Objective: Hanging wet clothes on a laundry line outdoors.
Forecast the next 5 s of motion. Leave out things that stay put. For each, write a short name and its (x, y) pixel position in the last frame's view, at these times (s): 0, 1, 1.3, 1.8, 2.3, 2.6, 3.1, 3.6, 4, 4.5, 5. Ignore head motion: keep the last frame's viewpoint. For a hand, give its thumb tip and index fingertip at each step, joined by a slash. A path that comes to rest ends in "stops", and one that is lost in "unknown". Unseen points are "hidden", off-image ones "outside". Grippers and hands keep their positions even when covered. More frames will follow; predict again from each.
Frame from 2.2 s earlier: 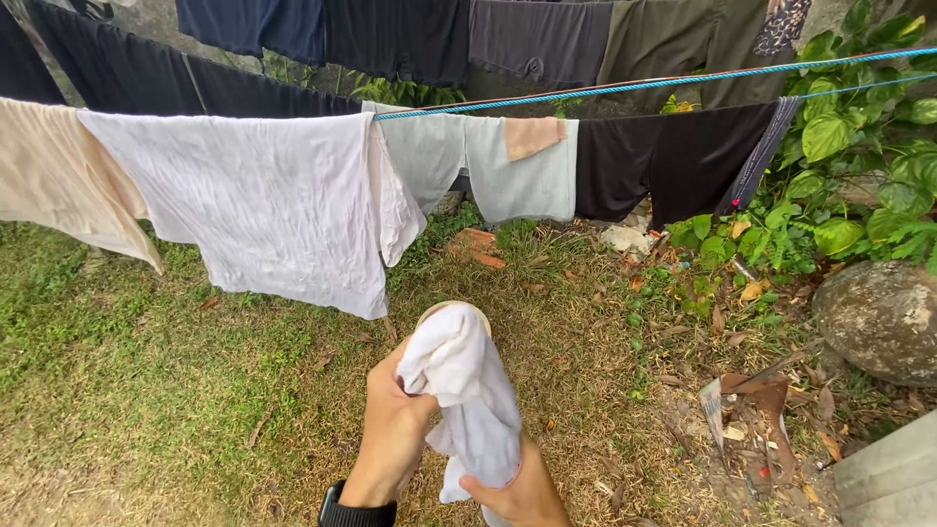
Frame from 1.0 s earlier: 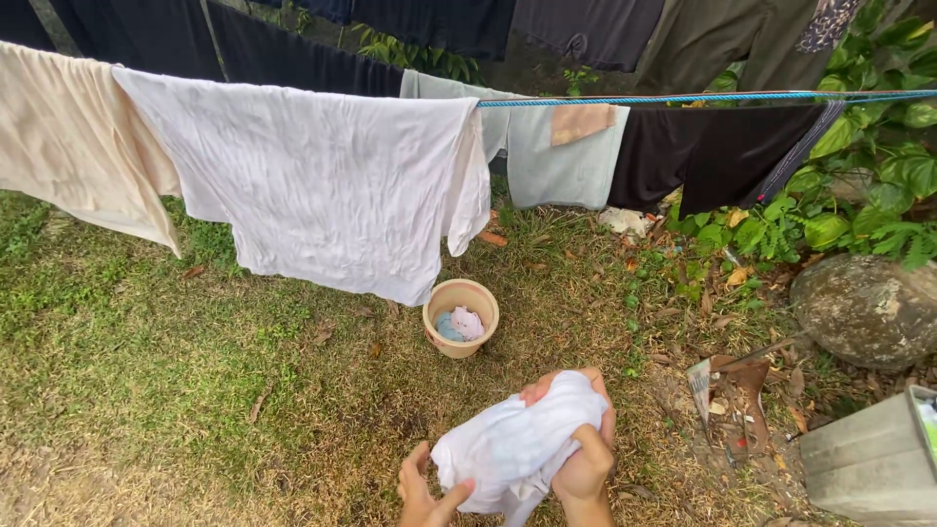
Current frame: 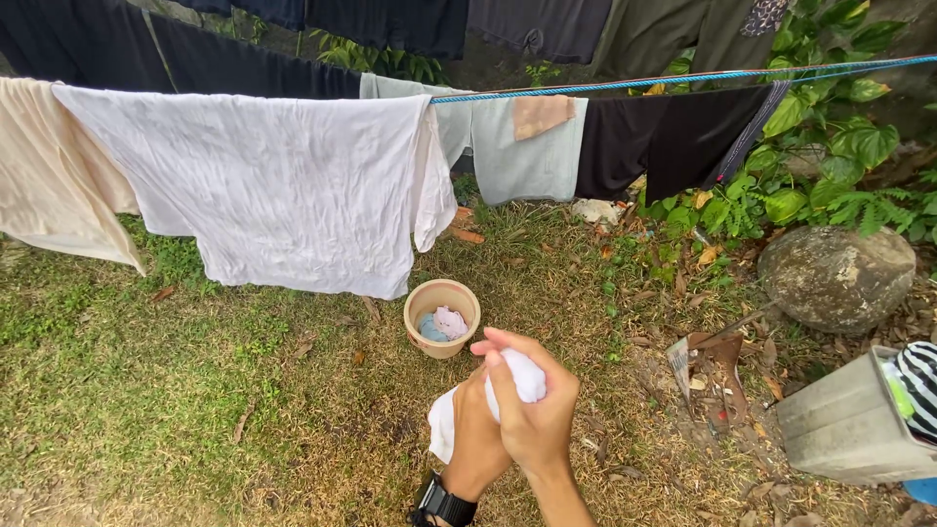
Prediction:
white T-shirt with faded print: (498, 389) (486, 410) (481, 404) (437, 396) (461, 430) (452, 429) (475, 386) (539, 452) (479, 438) (492, 412) (513, 442)
left hand: (528, 394)/(516, 370) (528, 406)/(514, 388) (517, 415)/(484, 366) (482, 414)/(489, 383) (472, 422)/(475, 396) (464, 416)/(467, 412) (497, 424)/(434, 350) (515, 435)/(526, 404) (489, 427)/(494, 398) (486, 399)/(490, 388) (489, 513)/(513, 394)
right hand: (490, 361)/(487, 347) (492, 342)/(493, 376) (488, 345)/(498, 371) (503, 432)/(491, 431) (511, 433)/(505, 417) (519, 415)/(502, 383) (530, 397)/(510, 378) (585, 459)/(544, 435) (516, 470)/(516, 454) (536, 413)/(530, 384) (553, 445)/(540, 417)

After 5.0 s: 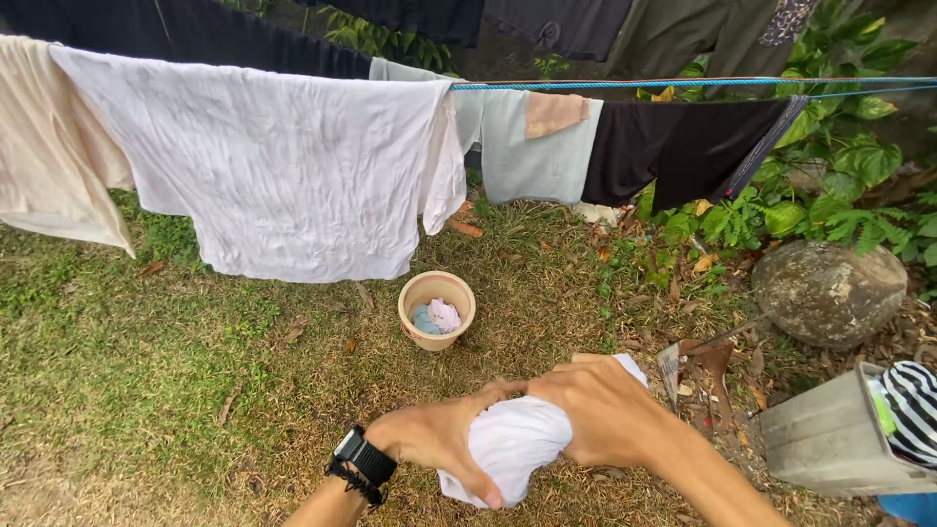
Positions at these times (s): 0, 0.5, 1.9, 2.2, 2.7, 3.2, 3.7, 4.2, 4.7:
white T-shirt with faded print: (518, 436) (555, 449) (510, 418) (521, 422) (529, 420) (526, 402) (493, 377) (461, 371) (442, 404)
left hand: (493, 504)/(520, 389) (515, 449)/(541, 412) (511, 468)/(507, 363) (468, 408)/(480, 361) (493, 403)/(485, 392) (466, 390)/(466, 377) (504, 375)/(488, 353) (424, 364)/(452, 352) (396, 373)/(444, 365)
right hand: (558, 441)/(546, 412) (588, 481)/(559, 429) (522, 451)/(520, 421) (539, 470)/(530, 440) (545, 466)/(538, 442) (528, 440)/(522, 422) (483, 404)/(496, 364) (479, 432)/(488, 419) (512, 454)/(513, 449)

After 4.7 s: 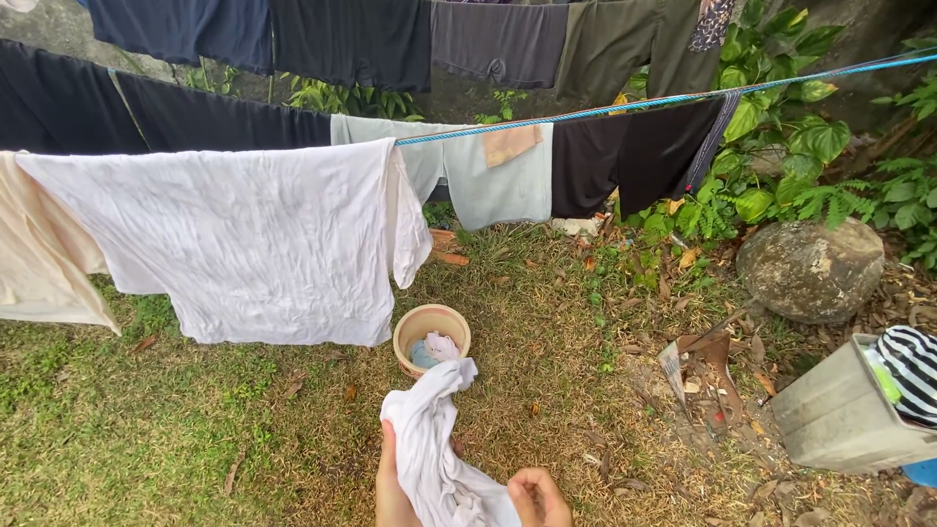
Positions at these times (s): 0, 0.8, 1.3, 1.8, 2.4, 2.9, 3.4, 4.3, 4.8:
white T-shirt with faded print: (436, 446) (481, 455) (450, 434) (487, 382) (485, 390) (506, 402) (514, 393) (486, 421) (498, 393)
left hand: (385, 421)/(434, 405) (291, 444)/(318, 417) (354, 372)/(344, 360) (511, 332)/(484, 306) (478, 391)/(465, 313) (447, 380)/(468, 351) (492, 366)/(504, 365) (438, 347)/(416, 345) (304, 328)/(285, 327)
right hand: (516, 487)/(517, 481) (677, 453)/(646, 452) (614, 473)/(602, 487) (548, 488)/(538, 499) (525, 378)/(517, 363) (582, 364)/(562, 349) (555, 401)/(549, 365) (574, 424)/(569, 423) (711, 350)/(717, 329)

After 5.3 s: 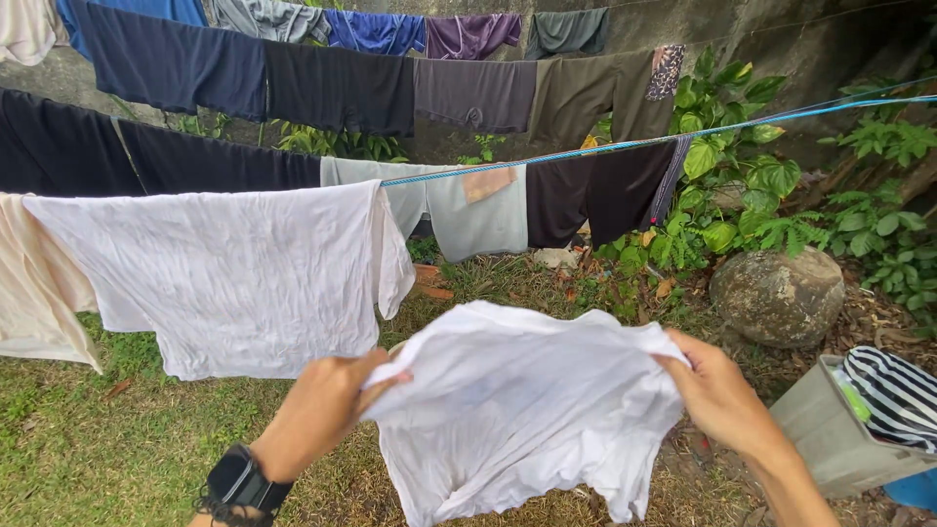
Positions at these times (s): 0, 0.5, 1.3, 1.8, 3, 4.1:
white T-shirt with faded print: (520, 403) (500, 425) (505, 384) (609, 233) (291, 243) (553, 282)
left hand: (395, 374)/(374, 364) (339, 351)/(342, 344) (288, 322)/(297, 314) (310, 103)/(291, 116) (429, 267)/(433, 266) (390, 453)/(391, 442)
right hand: (661, 356)/(643, 338) (644, 391)/(645, 386) (704, 406)/(714, 413) outside (729, 263)/(724, 254) (603, 486)/(601, 483)

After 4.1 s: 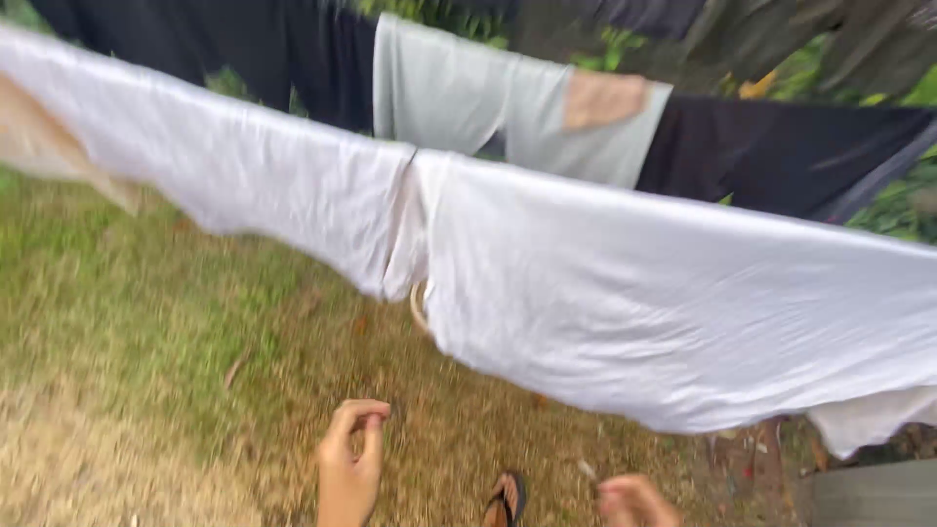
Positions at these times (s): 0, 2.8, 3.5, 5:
left hand: (373, 424)/(377, 412) outside outside outside/(391, 508)

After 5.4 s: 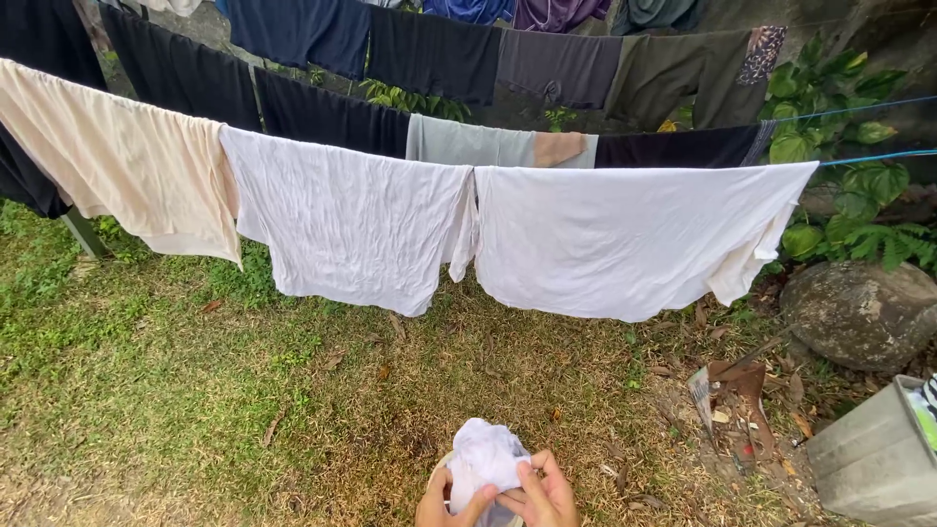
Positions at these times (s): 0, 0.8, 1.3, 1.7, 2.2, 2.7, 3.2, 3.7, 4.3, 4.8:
pale lavender garment with label: (486, 463) (480, 462) (485, 458) (508, 470) (517, 461) (486, 444) (484, 449) (565, 445) (571, 453) (586, 456)
left hand: (488, 489)/(457, 464) (466, 434)/(470, 426) (442, 470)/(431, 424) (460, 495)/(448, 454) (380, 407)/(382, 427) (486, 370)/(479, 362) (375, 445)/(384, 421) (488, 492)/(491, 485) (476, 460)/(482, 446) (502, 500)/(509, 489)
right hand: (526, 460)/(524, 463) (509, 487)/(530, 457) (519, 443)/(503, 431) (511, 438)/(486, 414) (668, 429)/(649, 417) (578, 471)/(584, 402) (511, 429)/(497, 407) (593, 451)/(573, 417) (622, 464)/(615, 427) (636, 462)/(622, 425)

